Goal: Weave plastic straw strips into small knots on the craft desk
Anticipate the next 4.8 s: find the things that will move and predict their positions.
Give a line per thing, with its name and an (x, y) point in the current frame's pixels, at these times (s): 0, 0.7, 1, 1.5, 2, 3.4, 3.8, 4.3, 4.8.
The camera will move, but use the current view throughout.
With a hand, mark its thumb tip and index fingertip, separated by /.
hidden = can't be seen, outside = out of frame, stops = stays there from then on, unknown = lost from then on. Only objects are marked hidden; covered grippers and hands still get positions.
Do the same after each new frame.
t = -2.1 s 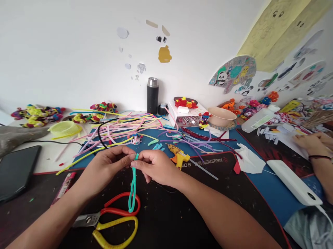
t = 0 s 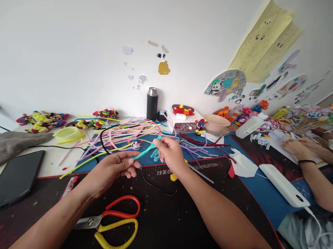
turquoise pipe cleaner: (147, 150) (147, 152) (146, 151) (139, 167) (133, 177) (147, 154) (147, 158) (139, 179) (127, 155)
left hand: (139, 161)/(139, 156) (143, 165)/(138, 171) (140, 164)/(135, 164) (143, 164)/(146, 175) (145, 169)/(138, 179) (144, 166)/(135, 178) (145, 177)/(146, 182) (147, 174)/(145, 178) (139, 157)/(133, 162)
right hand: (152, 138)/(158, 149) (152, 139)/(157, 149) (151, 139)/(157, 149) (145, 145)/(152, 153) (136, 155)/(144, 161) (150, 140)/(158, 151) (148, 142)/(155, 152) (132, 159)/(141, 164) (133, 157)/(136, 166)

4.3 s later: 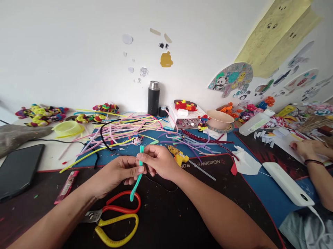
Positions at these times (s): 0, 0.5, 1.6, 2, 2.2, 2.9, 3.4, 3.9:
turquoise pipe cleaner: (140, 175) (127, 151) (126, 150) (127, 149) (127, 148) (131, 152) (131, 153) (130, 156)
left hand: (148, 171)/(145, 174) (139, 153)/(133, 158) (129, 148)/(128, 149) (125, 147)/(125, 148) (126, 146)/(126, 147) (134, 149)/(131, 159) (132, 149)/(128, 159) (129, 148)/(130, 150)
right hand: (133, 154)/(142, 160) (133, 153)/(137, 161) (136, 155)/(139, 163) (138, 152)/(141, 161) (139, 153)/(140, 160) (135, 159)/(138, 164) (137, 158)/(140, 165) (135, 162)/(138, 169)

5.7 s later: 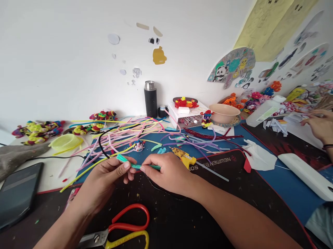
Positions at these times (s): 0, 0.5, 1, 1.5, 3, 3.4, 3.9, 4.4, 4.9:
turquoise pipe cleaner: (136, 166) (134, 163) (136, 165) (133, 179) (125, 164) (127, 163) (133, 163) (138, 176) (148, 158)
left hand: (134, 163)/(134, 164) (127, 160)/(126, 160) (135, 165)/(133, 167) (147, 176)/(142, 183) (146, 176)/(140, 183) (147, 174)/(143, 183) (145, 180)/(141, 186) (142, 189)/(143, 195) (146, 174)/(144, 186)
right hand: (141, 166)/(141, 172) (137, 167)/(138, 168) (140, 163)/(146, 170) (138, 168)/(143, 174) (129, 173)/(140, 167) (131, 170)/(140, 166) (131, 176)/(140, 168) (133, 188)/(138, 174) (136, 167)/(146, 162)

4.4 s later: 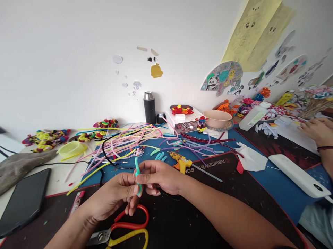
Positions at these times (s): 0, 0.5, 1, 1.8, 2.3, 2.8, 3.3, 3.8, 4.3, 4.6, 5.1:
turquoise pipe cleaner: (138, 176) (147, 160) (149, 160) (150, 159) (150, 160) (151, 160) (151, 160) (152, 159) (152, 159) (152, 159) (150, 161)
left hand: (142, 186)/(143, 194) (145, 174)/(144, 186) (141, 169)/(141, 167) (143, 167)/(140, 167) (143, 174)/(142, 165) (142, 172)/(141, 170) (145, 168)/(142, 179) (142, 172)/(141, 179) (145, 167)/(140, 185) (146, 173)/(140, 186) (145, 176)/(141, 187)
right hand: (134, 184)/(139, 174) (137, 167)/(146, 164) (136, 166)/(145, 165) (137, 162)/(143, 166) (138, 161)/(146, 167) (136, 162)/(147, 170) (138, 163)/(150, 171) (141, 161)/(151, 168) (140, 161)/(152, 171) (141, 161)/(156, 170) (140, 163)/(152, 172)

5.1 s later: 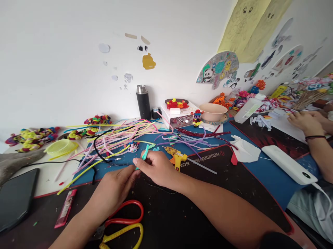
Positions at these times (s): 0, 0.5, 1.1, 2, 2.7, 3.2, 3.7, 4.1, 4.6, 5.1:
turquoise pipe cleaner: (144, 157) (144, 157) (142, 159) (143, 156) (147, 153) (147, 157) (140, 157) (134, 161) (129, 161) (129, 161)
left hand: (139, 172)/(135, 183) (142, 171)/(132, 189) (143, 172)/(137, 189) (141, 170)/(136, 188) (137, 163)/(136, 175) (134, 164)/(133, 165) (132, 161)/(126, 158) (127, 160)/(127, 161) (125, 161)/(122, 158) (125, 161)/(124, 158)
right hand: (132, 160)/(146, 168) (132, 160)/(144, 168) (127, 162)/(142, 172) (132, 158)/(143, 167) (128, 159)/(143, 169) (129, 162)/(137, 168) (128, 160)/(135, 163) (129, 163)/(131, 166) (127, 161)/(132, 165) (125, 164)/(132, 164)

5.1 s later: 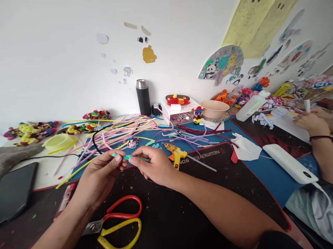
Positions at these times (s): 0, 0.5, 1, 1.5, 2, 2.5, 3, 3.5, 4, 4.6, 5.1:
turquoise pipe cleaner: (128, 157) (129, 158) (124, 157) (120, 155) (120, 155) (121, 156) (120, 156) (119, 158) (121, 157) (130, 163) (130, 161)
left hand: (124, 157)/(123, 154) (128, 157)/(127, 158) (122, 154)/(119, 154) (116, 153)/(113, 151) (115, 153)/(113, 150) (117, 153)/(114, 151) (118, 155)/(115, 153) (119, 154)/(113, 153) (121, 155)/(114, 152) (129, 161)/(127, 159) (136, 165)/(131, 166)
right hand: (124, 160)/(130, 160) (131, 159)/(131, 164) (124, 162)/(128, 162) (127, 157)/(130, 160) (130, 158)/(131, 166) (130, 160)/(137, 170) (129, 160)/(130, 170) (125, 163)/(128, 171) (126, 160)/(131, 164) (125, 158)/(138, 163) (123, 163)/(135, 165)

